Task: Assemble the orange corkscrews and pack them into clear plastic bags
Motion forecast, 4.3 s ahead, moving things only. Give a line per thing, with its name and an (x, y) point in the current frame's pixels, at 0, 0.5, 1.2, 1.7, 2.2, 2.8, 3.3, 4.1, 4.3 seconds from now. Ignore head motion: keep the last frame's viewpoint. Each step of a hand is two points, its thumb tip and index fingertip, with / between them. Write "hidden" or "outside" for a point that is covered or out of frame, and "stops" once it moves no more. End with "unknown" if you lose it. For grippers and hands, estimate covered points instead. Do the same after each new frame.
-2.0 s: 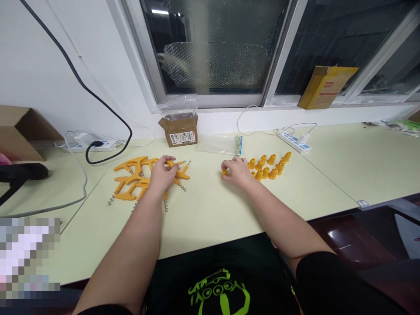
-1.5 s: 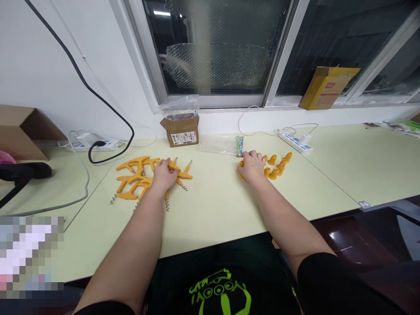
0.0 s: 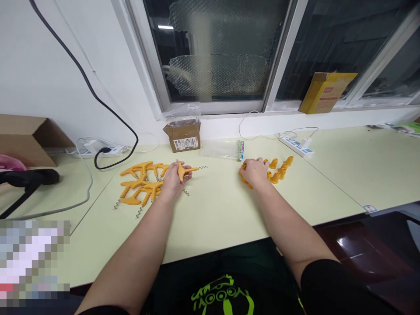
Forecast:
orange T-handle corkscrew: (184, 171) (189, 174) (192, 172) (192, 173) (197, 175) (193, 175) (194, 175) (206, 159) (206, 159)
orange corkscrew sleeve: (243, 167) (222, 171) (218, 172) (217, 173) (218, 175) (215, 175) (214, 176) (211, 167) (211, 167)
left hand: (179, 162)/(182, 164) (186, 161)/(189, 164) (201, 168)/(195, 169) (202, 169)/(195, 171) (211, 180)/(198, 175) (209, 179)/(194, 174) (208, 180)/(197, 173) (188, 175)/(189, 171) (180, 165)/(179, 159)
right hand: (242, 169)/(243, 169) (220, 176)/(221, 167) (220, 176)/(218, 171) (218, 177)/(218, 171) (213, 179)/(214, 177) (214, 181)/(215, 175) (214, 183)/(213, 174) (222, 176)/(223, 167) (241, 171)/(243, 167)

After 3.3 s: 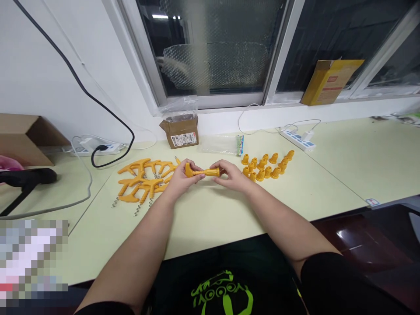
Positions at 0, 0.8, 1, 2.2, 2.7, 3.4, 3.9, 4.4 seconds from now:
orange T-handle corkscrew: (191, 171) (201, 157) stops
orange corkscrew sleeve: (212, 172) (205, 165) stops
orange T-handle corkscrew: (178, 161) (184, 167) (174, 158) (188, 168) (194, 171) (188, 170) (190, 170) (202, 162)
orange corkscrew sleeve: hidden hidden (245, 162) (219, 169) (217, 172) (210, 172) (213, 172) (219, 171)
left hand: (206, 176)/(194, 170) (186, 171)/(188, 167) (177, 161)/(177, 155) (199, 166)/(191, 162) (208, 173)/(198, 162) (206, 174)/(191, 164) (206, 173)/(192, 163) (191, 166)/(186, 157)
right hand: (212, 179)/(212, 170) (221, 171)/(221, 163) (240, 166)/(242, 162) (217, 174)/(216, 168) (212, 174)/(215, 175) (213, 171)/(215, 172) (212, 178)/(211, 170) (218, 168)/(224, 169)

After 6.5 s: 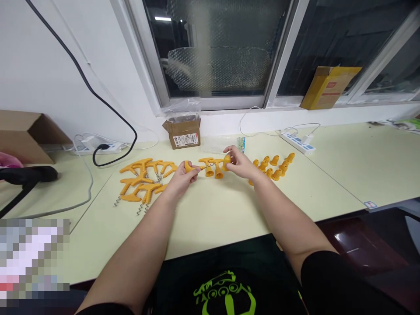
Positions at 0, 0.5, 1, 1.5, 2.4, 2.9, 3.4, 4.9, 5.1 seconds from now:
orange T-handle corkscrew: (190, 167) (190, 167) (196, 171) (198, 174) (226, 165) stops
orange corkscrew sleeve: (227, 160) (225, 165) (217, 170) (220, 177) (229, 178) stops
orange T-handle corkscrew: hidden hidden hidden (163, 188) (169, 188) (173, 174) (191, 170) (197, 174) (196, 174)
orange corkscrew sleeve: hidden hidden hidden hidden hidden (254, 174) (228, 159) (219, 175) (220, 177)
left hand: (202, 169)/(192, 167) (203, 169)/(192, 167) (209, 173)/(200, 171) (214, 179)/(199, 174) (171, 190)/(169, 183) (176, 173)/(174, 170) (195, 166)/(189, 164) (212, 177)/(198, 174) (212, 178)/(198, 175)
right hand: (228, 166)/(224, 155) (227, 171)/(224, 163) (219, 175)/(218, 171) (214, 172)/(217, 176) (227, 176)/(228, 174) (254, 179)/(253, 175) (227, 165)/(224, 158) (213, 169)/(215, 174) (213, 171)/(213, 175)

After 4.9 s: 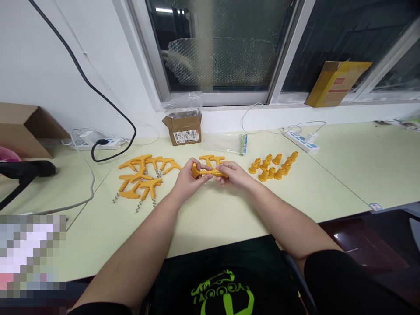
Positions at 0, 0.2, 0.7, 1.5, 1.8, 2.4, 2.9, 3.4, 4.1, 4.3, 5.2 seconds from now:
orange T-handle corkscrew: (197, 171) (196, 171) (194, 172) (195, 162) stops
orange corkscrew sleeve: (220, 173) (220, 175) (217, 180) (196, 177) (199, 174) stops
orange T-handle corkscrew: (172, 164) (172, 164) (172, 164) (172, 164) (172, 164) (174, 164) (185, 158) (192, 161) (199, 165) (199, 167) (195, 163)
orange corkscrew sleeve: (253, 169) (253, 169) (253, 169) (253, 169) (253, 169) (252, 169) (230, 161) (225, 163) (222, 165) (221, 166) (216, 173)
left hand: (213, 175)/(198, 171) (212, 176)/(198, 172) (209, 175)/(199, 165) (198, 170)/(194, 166) (200, 169)/(199, 168) (174, 168)/(174, 165) (186, 160)/(180, 157) (196, 162)/(185, 162) (211, 166)/(203, 165) (213, 169)/(202, 167) (205, 167)/(196, 156)
right hand: (214, 166)/(216, 172) (214, 169)/(214, 173) (213, 171)/(212, 175) (222, 168)/(222, 166) (250, 161)/(253, 159) (254, 168)/(254, 165) (229, 164)/(227, 157) (224, 167)/(224, 161) (220, 171)/(220, 164) unknown

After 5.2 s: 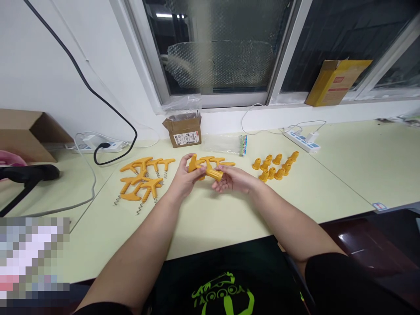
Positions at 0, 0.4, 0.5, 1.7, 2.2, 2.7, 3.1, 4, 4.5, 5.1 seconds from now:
orange T-handle corkscrew: (194, 165) (176, 168) (179, 169) (188, 166) stops
orange corkscrew sleeve: (215, 174) (188, 181) (186, 184) (188, 179) stops
orange T-handle corkscrew: (167, 162) hidden hidden (171, 149) (182, 162) (198, 168) (199, 167) (197, 165) (170, 158) (175, 172)
orange corkscrew sleeve: (257, 164) (257, 164) (257, 164) (254, 165) (233, 164) (222, 167) (218, 171) (220, 171) (184, 174) (178, 188)
left hand: (205, 168)/(196, 158) (188, 165)/(175, 165) (189, 168)/(179, 166) (170, 156)/(162, 157) (196, 164)/(183, 154) (207, 167)/(198, 166) (208, 169)/(202, 158) (204, 170)/(198, 153) (178, 158)/(172, 156) (183, 176)/(173, 168)
right hand: (215, 167)/(214, 175) (225, 169)/(225, 163) (226, 168)/(226, 164) (255, 164)/(256, 162) (228, 167)/(226, 160) (219, 172)/(219, 166) (218, 169)/(220, 172) (213, 172)/(216, 168) (225, 169)/(224, 165) (230, 177)/(227, 171)

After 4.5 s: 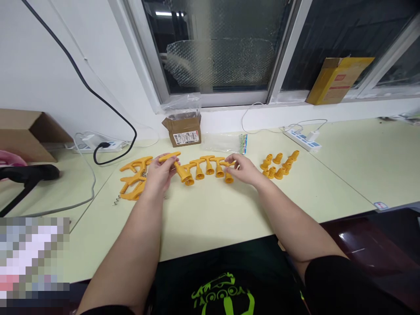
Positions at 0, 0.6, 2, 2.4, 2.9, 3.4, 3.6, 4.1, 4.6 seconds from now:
orange T-handle corkscrew: (170, 157) (174, 171) (175, 168) stops
orange corkscrew sleeve: (183, 173) (178, 188) (173, 181) stops
orange T-handle corkscrew: (155, 163) (155, 163) (156, 163) (155, 156) (171, 162) (190, 165) (194, 167) (197, 179) (194, 172)
orange corkscrew sleeve: (266, 173) (266, 173) (264, 176) (251, 173) (242, 165) (224, 167) (219, 168) (222, 179) (218, 180)
left hand: (178, 158)/(172, 156) (183, 176)/(172, 168) (164, 173)/(160, 173) (160, 164)/(151, 159) (181, 159)/(176, 159) (202, 162)/(198, 163) (205, 164)/(200, 167) (212, 178)/(207, 182) (206, 173)/(200, 179)
right hand: (225, 169)/(224, 165) (230, 176)/(227, 170) (260, 174)/(264, 168) (254, 175)/(250, 171) (239, 170)/(239, 166) (225, 173)/(224, 165) (220, 173)/(221, 166) (215, 171)/(221, 180) (215, 178)/(216, 180)

